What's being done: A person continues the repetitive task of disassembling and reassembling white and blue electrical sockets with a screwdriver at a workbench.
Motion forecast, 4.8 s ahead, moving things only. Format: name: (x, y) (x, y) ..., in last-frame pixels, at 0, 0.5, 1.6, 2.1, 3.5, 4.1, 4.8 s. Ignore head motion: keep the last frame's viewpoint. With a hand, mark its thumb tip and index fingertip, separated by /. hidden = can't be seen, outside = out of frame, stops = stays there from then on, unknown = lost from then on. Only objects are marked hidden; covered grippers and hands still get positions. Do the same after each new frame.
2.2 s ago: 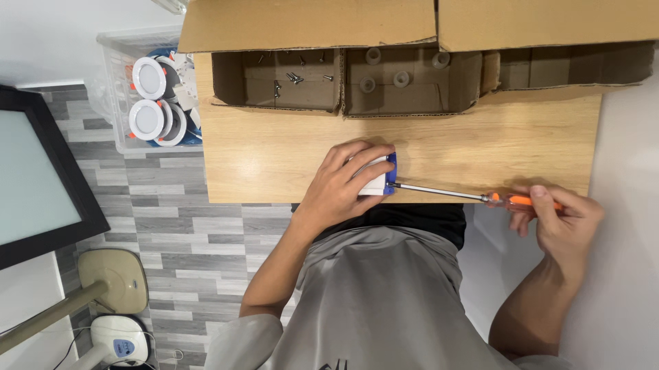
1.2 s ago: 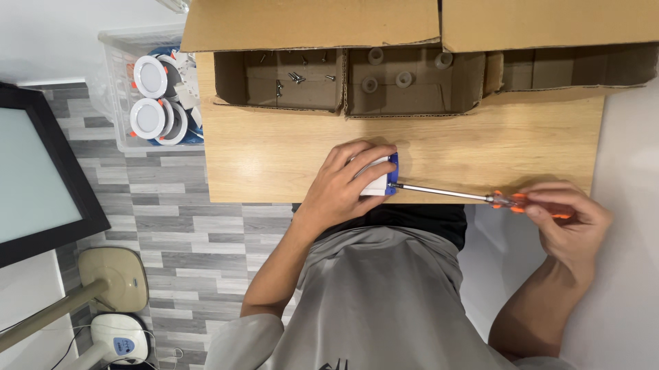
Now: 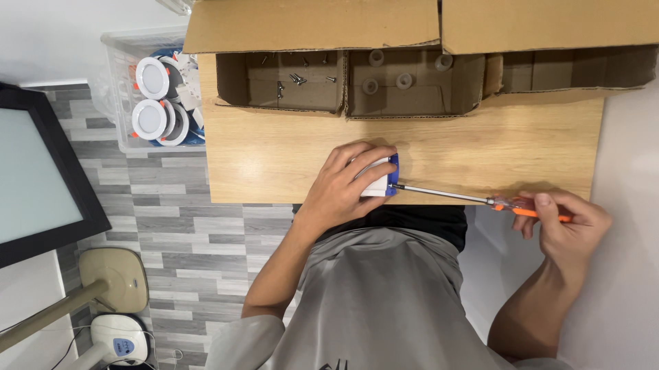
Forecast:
orange-handled screwdriver: (489, 201) (490, 200) (496, 202) (515, 200) (502, 195) (493, 197) (486, 197)
left hand: (394, 188)/(392, 167) (393, 192)/(394, 168) (398, 184)/(393, 170) (362, 161)/(361, 160) (395, 183)/(386, 168) (395, 190)/(390, 171) (389, 188)/(396, 172)
right hand: (540, 191)/(527, 198) (528, 227)/(531, 185) (535, 219)/(545, 207) (557, 223)/(567, 207) (563, 207)/(568, 197) (547, 209)/(553, 199) (529, 209)/(533, 193)

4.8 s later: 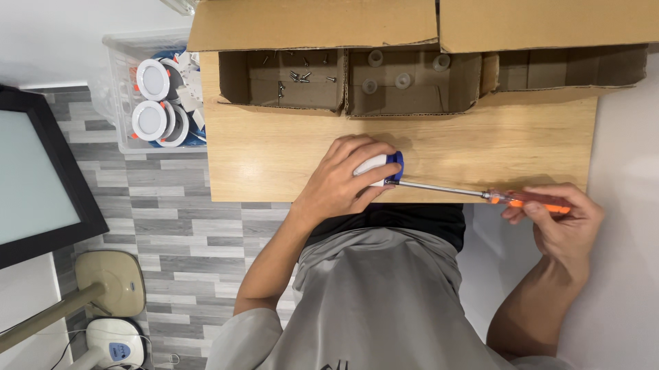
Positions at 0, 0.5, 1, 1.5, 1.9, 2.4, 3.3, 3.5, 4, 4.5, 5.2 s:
white socket base: (371, 169) (370, 168) (370, 170) (372, 172) (377, 174) (376, 177) (376, 182) (377, 181) (378, 181) (372, 178) (371, 178)
blue socket cover: (395, 168) (396, 167) (394, 170) (397, 175) (404, 178) (404, 183) (406, 189) (405, 188) (406, 187) (400, 183) (399, 182)
small metal screw: (389, 182) (390, 181) (389, 183) (391, 187) (397, 190) (395, 189) (399, 198) (398, 194) (401, 200) (392, 190) (391, 189)
left hand: (390, 183)/(397, 167) (391, 182)/(398, 166) (387, 183)/(397, 170) (393, 188)/(401, 175) (400, 189)/(406, 178) (402, 192)/(407, 179) (403, 199)/(410, 184) (403, 197)/(410, 184) (401, 197)/(411, 186) (389, 192)/(404, 183) (391, 189)/(405, 182)
right hand: (528, 206)/(531, 190) (525, 227)/(534, 188) (518, 208)/(528, 197) (523, 195)/(518, 199) (513, 212)/(529, 198) (519, 205)/(530, 194) (519, 210)/(537, 205) (551, 191)/(531, 178) (520, 212)/(539, 202) (525, 192)/(529, 185) (525, 199)/(536, 190)

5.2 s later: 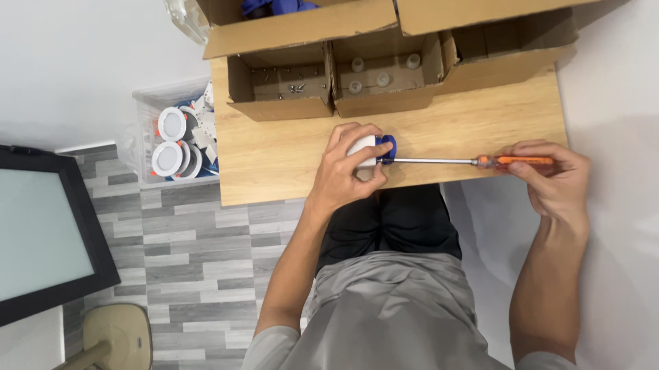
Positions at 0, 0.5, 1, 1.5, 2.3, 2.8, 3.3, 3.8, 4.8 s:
orange-handled screwdriver: (474, 161) (483, 161) (485, 161) (490, 164) (478, 174) (474, 174) (469, 174) (468, 174) (467, 179)
white socket base: (361, 151) (363, 153) (363, 158) (363, 158) (359, 167) stops
blue socket cover: (386, 149) (385, 151) (385, 157) (385, 157) (378, 163) (377, 162) (381, 162) stops
left hand: (380, 160)/(390, 147) (385, 159)/(389, 149) (334, 114)/(330, 113) (369, 152)/(360, 130) (385, 181)/(371, 165) (380, 177)/(377, 163) (382, 178)/(382, 164) (386, 179)/(385, 163) (385, 178)/(384, 169)
right hand: (510, 166)/(517, 155) (518, 175)/(533, 169) (530, 173)/(543, 169) (532, 183)/(542, 173) (536, 179)/(535, 173) (528, 177)/(529, 171) (520, 157)/(508, 169) (497, 191)/(510, 186) (518, 163)/(498, 168)

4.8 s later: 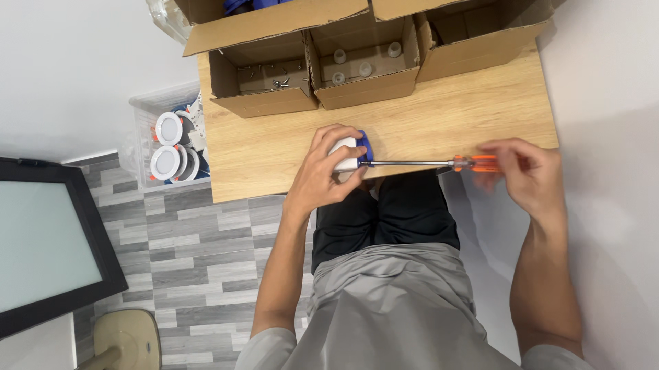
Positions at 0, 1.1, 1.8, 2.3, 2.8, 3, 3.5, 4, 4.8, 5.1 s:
orange-handled screwdriver: (451, 163) (451, 160) (452, 160) (452, 162) (452, 159) (451, 161) (453, 161) (454, 157) (466, 161) (475, 156)
small metal screw: (364, 163) (363, 162) (362, 163) (363, 163) (362, 162) (363, 163) (363, 163) (364, 162) (368, 158) (372, 150)
left hand: (366, 166)/(364, 156) (357, 166)/(364, 154) (357, 166)/(362, 155) (358, 166)/(363, 157) (358, 165)/(362, 158) (357, 165)/(363, 157) (359, 165)/(363, 156) (361, 164)/(363, 157) (369, 160)/(368, 148) (370, 148)/(369, 150)
right hand: (500, 143)/(481, 151) (484, 162)/(490, 148) (485, 164)/(490, 154) (490, 146)/(489, 153) (484, 170)/(488, 140) (486, 150)/(487, 153) (495, 139)/(482, 152) (489, 165)/(494, 137) (501, 168)/(508, 164) (517, 168)/(525, 159)

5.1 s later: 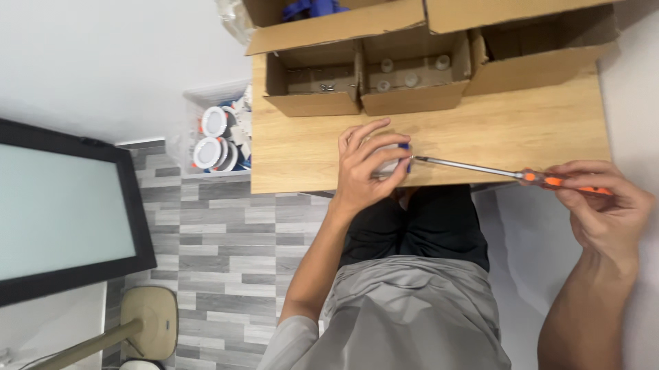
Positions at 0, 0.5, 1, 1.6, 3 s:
orange-handled screwdriver: (515, 175) (505, 150) (485, 146) (472, 147) (480, 161)
white socket base: (386, 159) (381, 161) (387, 159) (387, 170) (407, 191)
blue socket cover: (406, 157) (403, 159) (403, 158) (390, 164) (369, 172)
left hand: (409, 155)/(408, 157) (338, 84)/(322, 83) (409, 183)/(408, 138) (403, 186)/(397, 140) (394, 189)/(359, 162)
right hand: (560, 191)/(570, 183) (539, 166)/(548, 162) (519, 158)/(527, 143) (496, 159)/(509, 143) (542, 118)/(533, 127)

